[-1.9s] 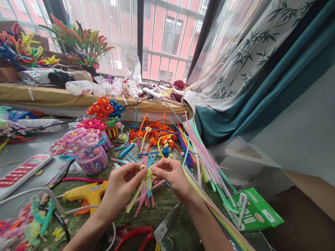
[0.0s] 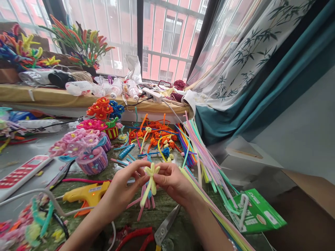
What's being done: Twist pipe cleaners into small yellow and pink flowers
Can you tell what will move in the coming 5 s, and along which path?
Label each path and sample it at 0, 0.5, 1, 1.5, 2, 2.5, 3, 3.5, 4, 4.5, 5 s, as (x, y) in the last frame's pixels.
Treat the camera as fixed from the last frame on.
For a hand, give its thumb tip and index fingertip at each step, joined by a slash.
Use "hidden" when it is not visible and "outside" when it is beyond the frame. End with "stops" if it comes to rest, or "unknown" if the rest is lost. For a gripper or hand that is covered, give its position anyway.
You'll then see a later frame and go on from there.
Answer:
pale yellow pipe cleaner flower: (152, 174) (151, 172) (154, 165) (149, 168) (148, 172) (150, 166) (150, 167) (149, 168) (150, 167) (149, 168) (151, 170)
left hand: (148, 175)/(150, 168) (145, 174)/(146, 177) (145, 181)/(152, 180) (152, 187)/(149, 193) (149, 177)/(136, 190) (148, 170)/(144, 174) (150, 172)/(150, 177) (144, 180)/(148, 180) (147, 168)/(140, 183) (149, 174)/(148, 175) (143, 192)/(151, 183)
right hand: (154, 178)/(150, 173) (152, 176)/(152, 171) (152, 170)/(156, 167) (150, 171)/(153, 171) (149, 174)/(150, 174) (150, 173)/(155, 170) (149, 173)/(150, 170) (147, 173)/(150, 171) (151, 170)/(152, 170) (151, 173)/(151, 175) (149, 174)/(155, 174)

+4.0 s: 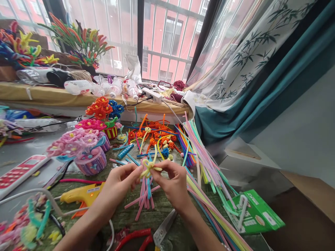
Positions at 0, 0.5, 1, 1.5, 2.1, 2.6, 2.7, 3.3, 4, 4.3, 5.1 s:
pale yellow pipe cleaner flower: (150, 167) (149, 169) (150, 170) (149, 167) (152, 169) (151, 167) (150, 168) (151, 174) (151, 171) stops
left hand: (146, 168)/(139, 184) (149, 175)/(148, 176) (142, 193)/(151, 184) (145, 167)/(143, 179) (145, 177)/(144, 182) (154, 175)/(150, 181) (154, 176)/(150, 180) (152, 181)/(151, 186) (154, 173)/(150, 183) (153, 176)/(150, 181) (148, 174)/(144, 181)
right hand: (150, 171)/(152, 171) (150, 174)/(151, 176) (149, 175)/(154, 174) (152, 172)/(153, 172) (153, 171)/(157, 171) (151, 174)/(155, 170) (149, 175)/(154, 171) (149, 177)/(156, 178) (152, 173)/(152, 176) (150, 174)/(152, 176) (154, 166)/(155, 168)

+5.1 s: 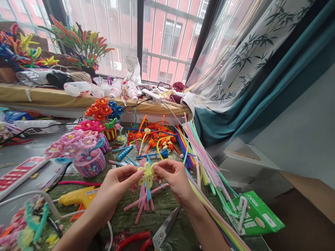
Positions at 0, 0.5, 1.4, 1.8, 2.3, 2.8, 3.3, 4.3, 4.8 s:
left hand: (148, 176)/(144, 183) (147, 172)/(145, 172) (140, 185)/(146, 190) (140, 181)/(139, 194) (145, 178)/(137, 195) (144, 180)/(139, 182) (140, 180)/(143, 180) (141, 171)/(135, 191) (138, 173)/(139, 180)
right hand: (153, 168)/(154, 169) (147, 176)/(145, 170) (147, 177)/(147, 181) (144, 178)/(146, 184) (142, 184)/(143, 186) (149, 173)/(149, 177) (144, 177)/(145, 181) (145, 182)/(145, 186) (145, 178)/(145, 182)

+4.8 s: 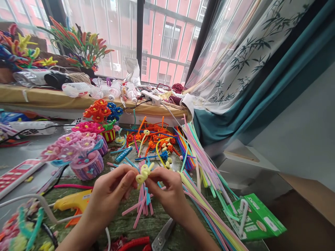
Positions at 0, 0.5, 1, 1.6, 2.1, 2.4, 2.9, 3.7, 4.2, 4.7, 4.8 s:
pale yellow pipe cleaner flower: (143, 174) (147, 172) (145, 177) (145, 183) (145, 182) (145, 180) (149, 172) (147, 177) (148, 179) (148, 182) (147, 182)
left hand: (138, 176)/(138, 183) (143, 184)/(146, 185) (144, 187)/(144, 197) (149, 184)/(145, 200) (147, 181)/(143, 192) (145, 181)/(145, 190) (145, 184)/(143, 182) (143, 186)/(148, 187) (150, 185)/(147, 195) (151, 184)/(149, 196) (149, 182)/(149, 195)
right hand: (145, 181)/(144, 185) (147, 181)/(149, 188) (148, 187)/(152, 194) (148, 192)/(152, 197) (146, 187)/(151, 194) (146, 188)/(149, 195) (149, 176)/(151, 184) (148, 182)/(153, 189) (151, 182)/(157, 189) (149, 185)/(155, 193) (150, 183)/(155, 192)

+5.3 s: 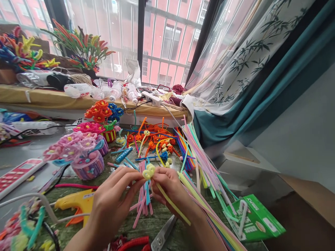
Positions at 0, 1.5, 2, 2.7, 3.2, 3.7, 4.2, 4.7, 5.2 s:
pale yellow pipe cleaner flower: (149, 172) (145, 177) (146, 176) (147, 183) (147, 183) (146, 183) (146, 178) (145, 181) (144, 187)
left hand: (142, 180)/(144, 183) (147, 188)/(145, 195) (145, 184)/(141, 193) (146, 190)/(149, 187) (144, 190)/(149, 190) (144, 190)/(149, 189) (146, 187)/(146, 196) (146, 188)/(134, 206) (146, 187)/(134, 207)
right hand: (152, 174)/(154, 184) (150, 185)/(154, 192) (151, 182)/(156, 191) (151, 187)/(159, 193) (149, 188)/(158, 195) (150, 188)/(158, 195) (149, 185)/(157, 194) (151, 189)/(155, 196) (150, 193)/(156, 199)

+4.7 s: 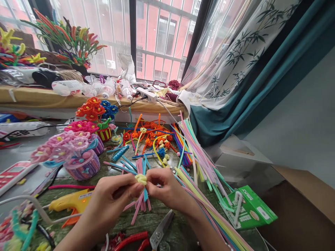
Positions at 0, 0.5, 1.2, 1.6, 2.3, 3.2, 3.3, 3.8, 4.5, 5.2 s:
pale yellow pipe cleaner flower: (141, 179) (140, 184) (141, 186) (140, 190) (144, 177) (142, 176) (143, 175) (143, 179) (140, 188) (144, 182)
left hand: (142, 185)/(130, 204) (141, 184)/(130, 206) (139, 196)/(143, 198) (139, 196)/(145, 200) (143, 201)/(138, 186) (140, 188)/(143, 195) (140, 187)/(143, 195) (140, 185)/(138, 196) (140, 184)/(137, 202) (143, 196)/(143, 171)
right hand: (147, 187)/(152, 193) (146, 190)/(153, 196) (146, 195)/(151, 199) (142, 197)/(148, 202) (145, 180)/(150, 190) (147, 183)/(154, 189) (147, 182)/(153, 188) (148, 188)/(153, 192) (145, 195)/(150, 200) (146, 183)/(145, 190)

